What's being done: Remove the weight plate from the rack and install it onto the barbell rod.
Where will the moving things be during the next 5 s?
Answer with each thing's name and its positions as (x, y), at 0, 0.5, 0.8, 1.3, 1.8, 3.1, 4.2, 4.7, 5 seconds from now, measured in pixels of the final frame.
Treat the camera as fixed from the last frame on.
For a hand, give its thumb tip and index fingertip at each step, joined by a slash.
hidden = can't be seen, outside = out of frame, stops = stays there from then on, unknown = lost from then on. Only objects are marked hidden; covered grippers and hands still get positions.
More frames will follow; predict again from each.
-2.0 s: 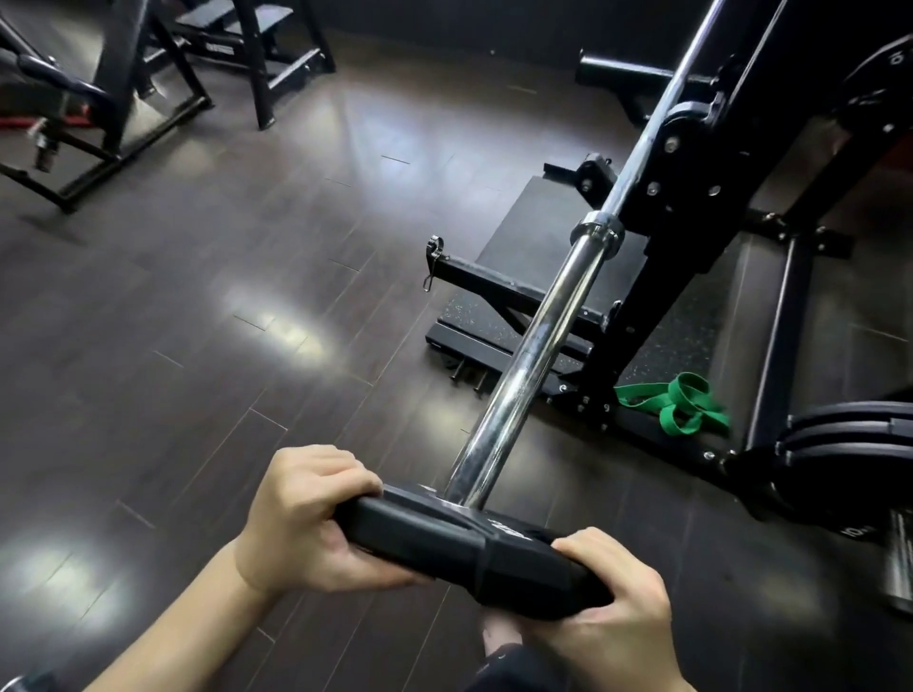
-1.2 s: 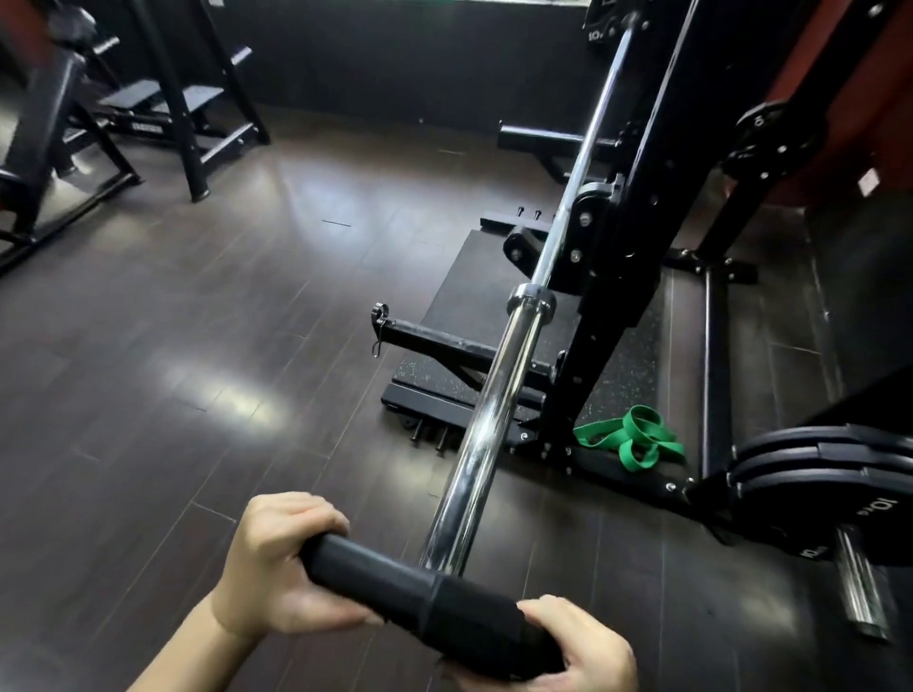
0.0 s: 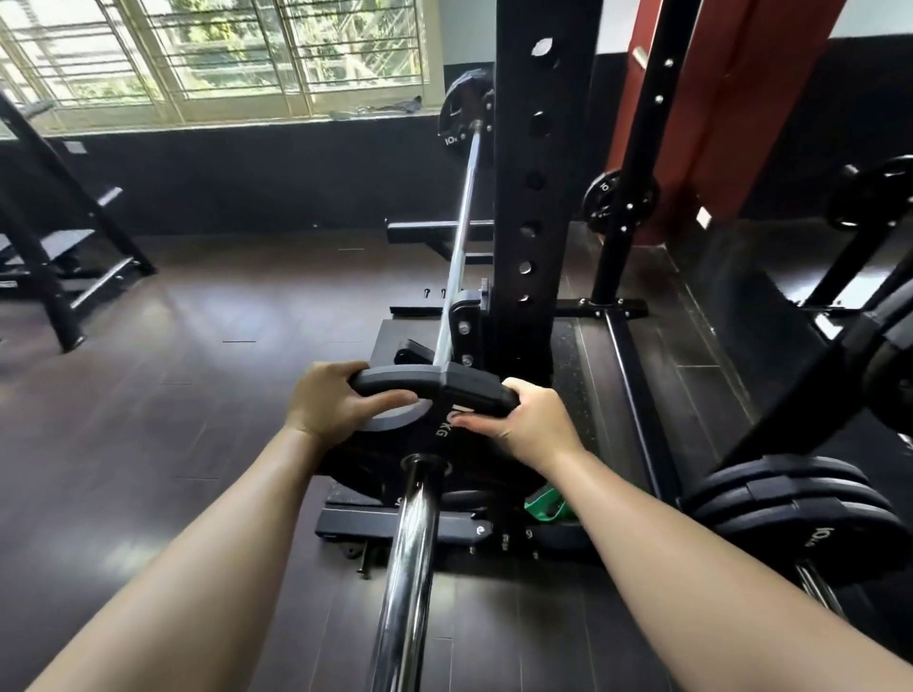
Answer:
black 10 kg weight plate: (425, 432) (439, 457) stops
black 10 kg weight plate: (806, 539) (806, 539) (806, 539) (795, 542) (791, 542) outside outside outside outside
left hand: (415, 393)/(366, 403) (591, 475)/(578, 428) (740, 519)/(729, 508) (807, 524)/(759, 515) (808, 527)/(758, 521) outside outside outside outside
right hand: (451, 423)/(478, 408) (651, 532)/(665, 497) (822, 513)/(840, 512) (843, 529)/(856, 504) (848, 529)/(847, 504) outside outside outside outside

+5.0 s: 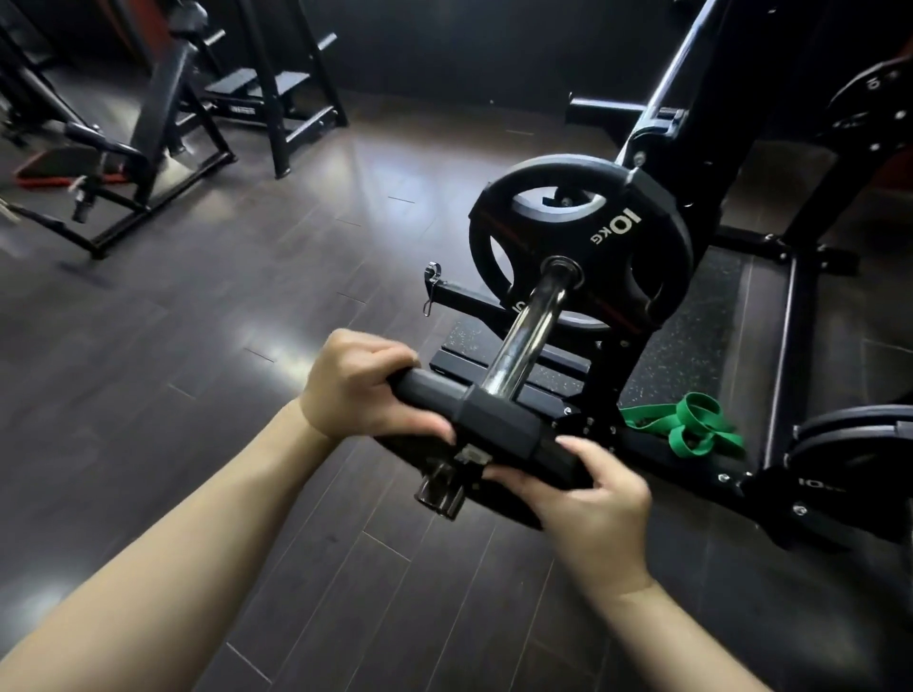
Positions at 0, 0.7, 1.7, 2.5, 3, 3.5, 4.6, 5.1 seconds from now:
black 10 kg weight plate: (478, 445) (560, 267) (572, 260) (564, 279) stops
black 10 kg weight plate: (856, 482) (856, 482) (856, 482) (856, 482) (887, 477) (881, 481) (908, 632) (714, 669)
left hand: (457, 419)/(405, 374) (578, 205)/(545, 141) (587, 240)/(564, 174) (841, 433)/(832, 424) outside/(870, 432) outside/(879, 450) outside/(900, 596) (791, 686)/(706, 643)
right hand: (500, 464)/(530, 450) (605, 239)/(689, 209) (643, 279)/(680, 260) outside outside outside outside (904, 691)/outside

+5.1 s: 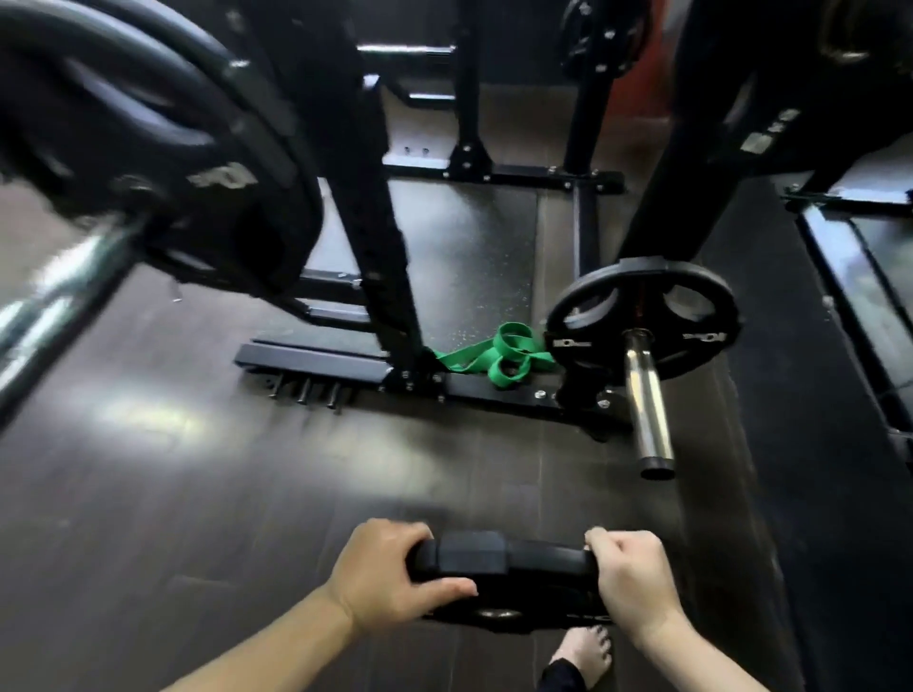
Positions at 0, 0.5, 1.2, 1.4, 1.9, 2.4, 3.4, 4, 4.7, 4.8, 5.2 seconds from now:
black 10 kg weight plate: (506, 578) (155, 553) outside outside outside outside (173, 235) (207, 227) (210, 213) stops
left hand: (470, 576)/(412, 562) outside outside outside outside outside outside outside (164, 20)/(191, 16) (337, 87)/(356, 88) (558, 297)/(566, 281)
right hand: (590, 535)/(619, 570) (178, 437)/(179, 511) outside outside outside outside (209, 100)/(237, 96) (299, 161)/(319, 156) (461, 250)/(465, 242) (537, 264)/(542, 259) (708, 291)/(736, 262)

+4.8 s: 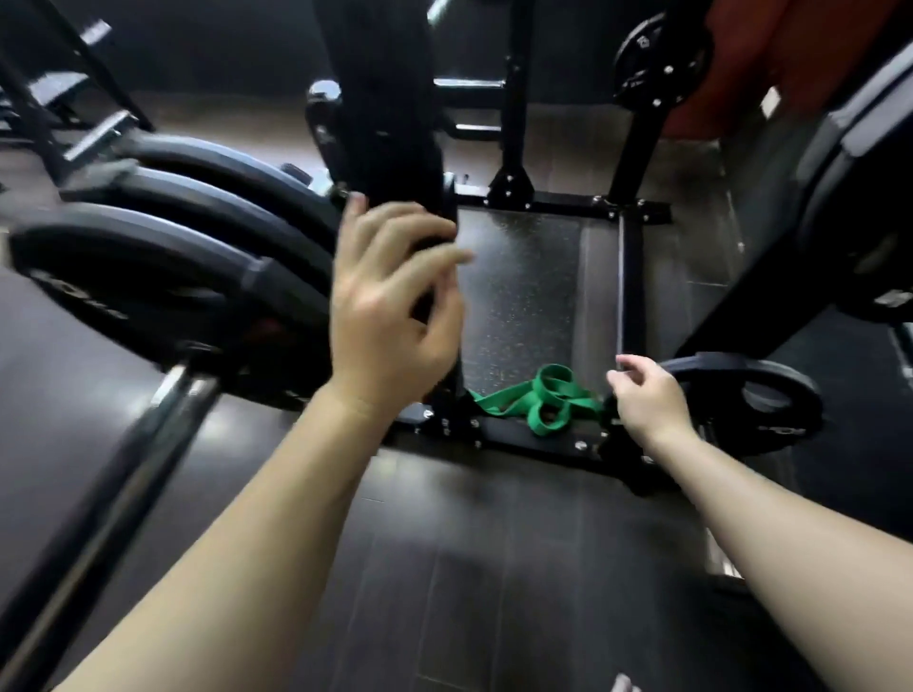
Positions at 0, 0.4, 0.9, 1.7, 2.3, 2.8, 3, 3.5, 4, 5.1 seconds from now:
black 10 kg weight plate: (742, 404) (706, 402) (702, 397) (706, 508) (682, 661) outside outside outside (56, 664) (209, 433)
left hand: (436, 262)/(454, 257) (625, 398)/(632, 375) (675, 382)/(661, 380) (701, 506)/(682, 504) outside/(664, 678) outside outside outside outside outside
right hand: (609, 374)/(611, 362) (792, 399)/(823, 366) (762, 396)/(769, 386) (813, 530)/(817, 535) outside outside outside outside outside (117, 419)/(128, 346)

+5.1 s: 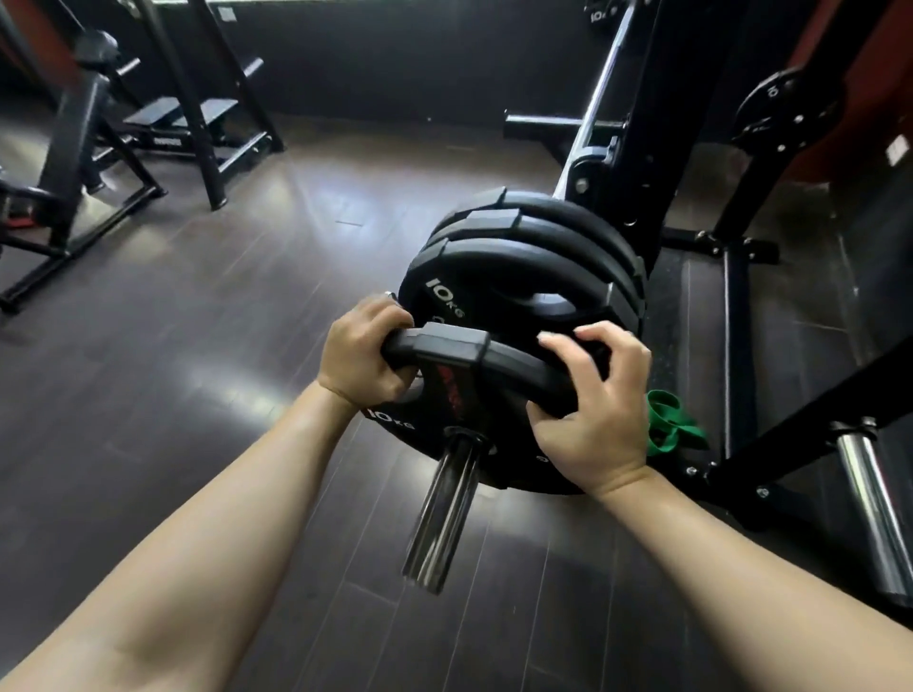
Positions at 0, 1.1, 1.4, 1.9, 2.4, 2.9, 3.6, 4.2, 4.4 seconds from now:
black 10 kg weight plate: (471, 410) (500, 350) (495, 352) (486, 351) (507, 343) stops
left hand: (409, 355)/(408, 336) (422, 319)/(379, 275) (424, 324)/(406, 284) (410, 335)/(420, 291) (682, 248)/(710, 204) outside outside outside outside
right hand: (537, 385)/(554, 338) (585, 347)/(636, 284) (585, 353)/(629, 291) (574, 358)/(627, 290) outside outside outside outside outside

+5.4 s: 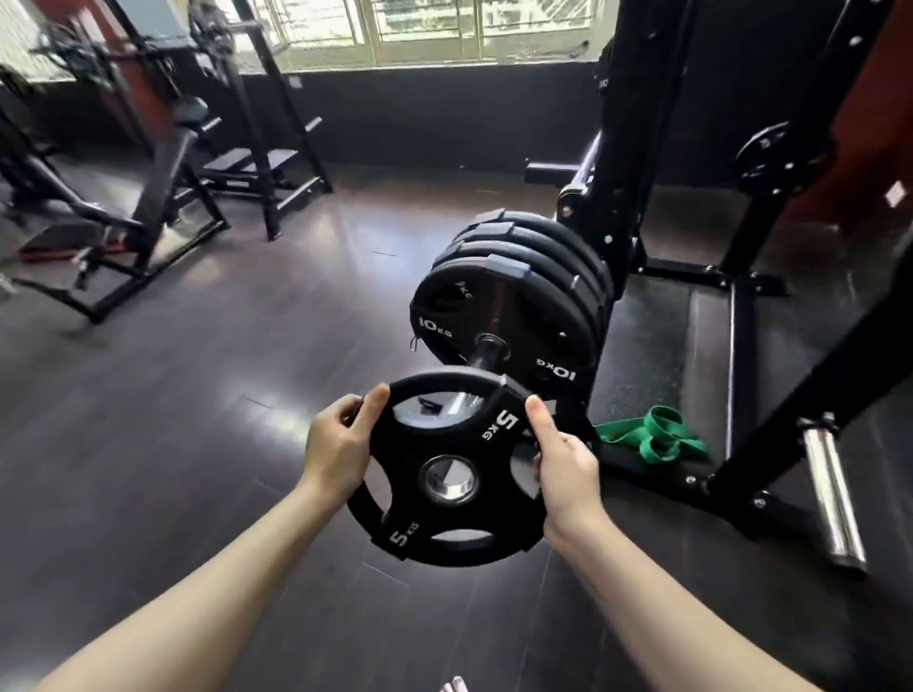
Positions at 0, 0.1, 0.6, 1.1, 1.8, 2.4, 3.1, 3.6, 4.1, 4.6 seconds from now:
black 5 kg weight plate: (448, 471) (427, 473) (432, 473) (475, 379) (488, 340) stops
black 5 kg weight plate: outside outside outside outside outside outside outside outside outside (834, 500)
left hand: (381, 383)/(371, 430) (361, 385)/(351, 431) (344, 403)/(356, 433) (397, 317)/(398, 323) (454, 274)/(453, 242) (824, 258)/(845, 243) outside outside outside (842, 395)/(753, 431)
right hand: (534, 404)/(535, 441) (506, 406)/(500, 435) (501, 442)/(482, 460) (572, 350)/(601, 371) (623, 307)/(627, 327) outside outside outside outside outside

